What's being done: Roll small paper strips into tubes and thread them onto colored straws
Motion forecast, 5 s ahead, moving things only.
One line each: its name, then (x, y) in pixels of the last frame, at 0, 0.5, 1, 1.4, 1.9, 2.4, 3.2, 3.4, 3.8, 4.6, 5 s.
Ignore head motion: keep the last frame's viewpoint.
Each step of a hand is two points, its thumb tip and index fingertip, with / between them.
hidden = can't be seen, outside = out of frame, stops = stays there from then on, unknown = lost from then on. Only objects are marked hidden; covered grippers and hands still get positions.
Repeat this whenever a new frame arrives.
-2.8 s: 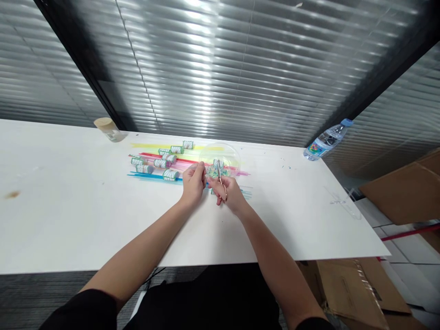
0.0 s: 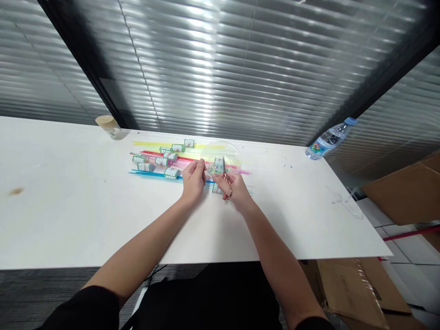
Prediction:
left hand: (204, 158)/(202, 172) (206, 160)/(204, 173) (208, 161)/(204, 176) (207, 161)/(204, 175) (208, 161)/(206, 174) (209, 162)/(206, 174) stops
right hand: (209, 177)/(219, 184) (208, 180)/(213, 186) (208, 179)/(217, 186) (207, 179)/(215, 185) (208, 179)/(214, 187) (208, 178)/(215, 186) (207, 180)/(215, 188) (207, 181)/(217, 189) (206, 181)/(215, 187) (206, 181)/(213, 187) (205, 185)/(213, 188)

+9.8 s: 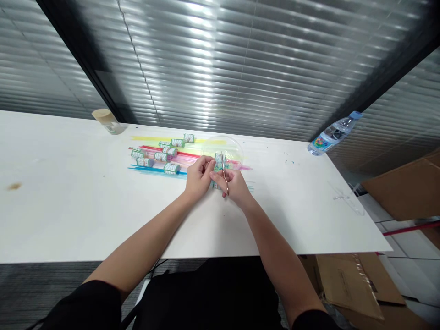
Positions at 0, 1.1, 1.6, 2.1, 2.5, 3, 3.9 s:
small metal scissors: (225, 175) (224, 175) (223, 175) (224, 175) (223, 175) (230, 170) (251, 162)
left hand: (214, 163)/(214, 166) (216, 164)/(215, 168) (216, 164)/(216, 169) (218, 165)/(218, 164) (218, 165)/(218, 165) (215, 163)/(214, 165) (206, 161)/(195, 153)
right hand: (208, 177)/(216, 182) (207, 177)/(217, 184) (207, 177)/(217, 183) (208, 175)/(219, 184) (207, 176)/(219, 183) (214, 168)/(223, 177) (239, 156)/(240, 166)

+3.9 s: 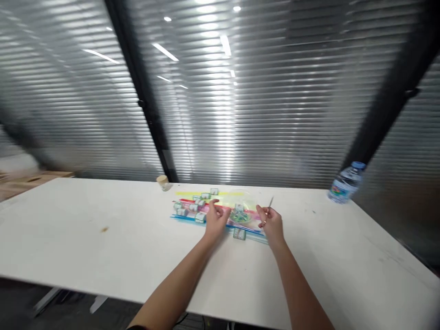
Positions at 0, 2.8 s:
small metal scissors: (269, 210) (256, 222)
clear plastic bowl with green snippets: (240, 210) (35, 229)
left hand: (229, 209)/(221, 202) (20, 248)/(19, 247)
right hand: (256, 205)/(260, 214) (242, 219)/(248, 222)

